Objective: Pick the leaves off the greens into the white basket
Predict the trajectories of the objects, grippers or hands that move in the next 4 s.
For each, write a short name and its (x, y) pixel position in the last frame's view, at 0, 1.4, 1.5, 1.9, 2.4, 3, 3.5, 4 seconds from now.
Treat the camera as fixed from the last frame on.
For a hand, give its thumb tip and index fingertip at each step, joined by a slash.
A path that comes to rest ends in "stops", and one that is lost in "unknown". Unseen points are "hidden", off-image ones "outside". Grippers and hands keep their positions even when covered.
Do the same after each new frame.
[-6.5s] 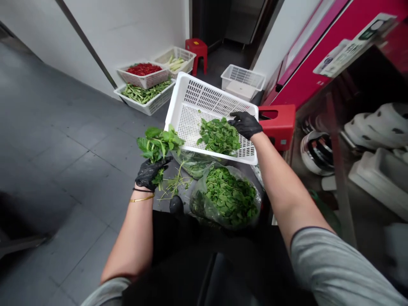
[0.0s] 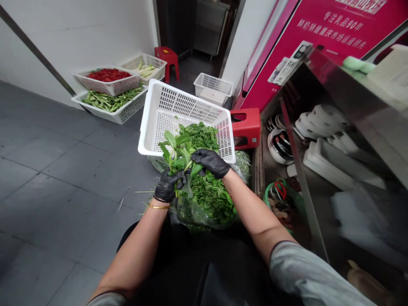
bunch of leafy green stems: (178, 162) (168, 155) (169, 154) (171, 153) (163, 159) (161, 176) (171, 168) (162, 151)
left hand: (186, 171)/(186, 172) (180, 165)/(180, 164) (178, 165)/(178, 164) (177, 164)/(177, 164) (173, 167)/(172, 167) (165, 178)/(167, 178) unknown
right hand: (191, 155)/(194, 156) (207, 126)/(202, 122) (206, 128)/(205, 121) (196, 156)/(196, 159) (206, 122)/(202, 124) (159, 172)/(164, 172) (180, 155)/(182, 155) (205, 159)/(203, 167)

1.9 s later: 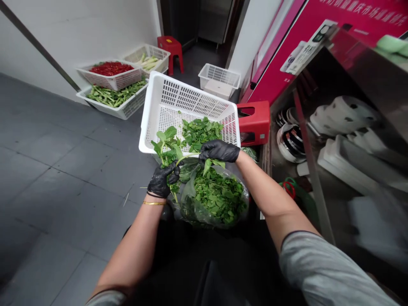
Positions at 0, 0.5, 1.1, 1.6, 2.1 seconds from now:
bunch of leafy green stems: (171, 153) (163, 159) (161, 177) (172, 169) (162, 151)
left hand: (177, 165)/(178, 164) (174, 167)/(173, 167) (165, 179)/(167, 179) unknown
right hand: (198, 156)/(199, 159) (209, 118)/(205, 120) (159, 172)/(165, 172) (180, 155)/(183, 154) (208, 160)/(206, 168)

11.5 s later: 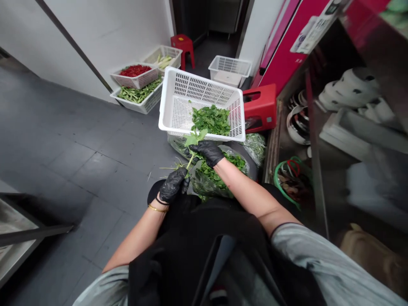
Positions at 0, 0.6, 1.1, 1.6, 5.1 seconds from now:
bunch of leafy green stems: (193, 149) (197, 175) (194, 168) (191, 167) (180, 151)
right hand: (191, 143)/(199, 145) (188, 178)/(193, 184) (195, 179)/(198, 172) (201, 178)/(202, 181) (183, 155)/(184, 160)

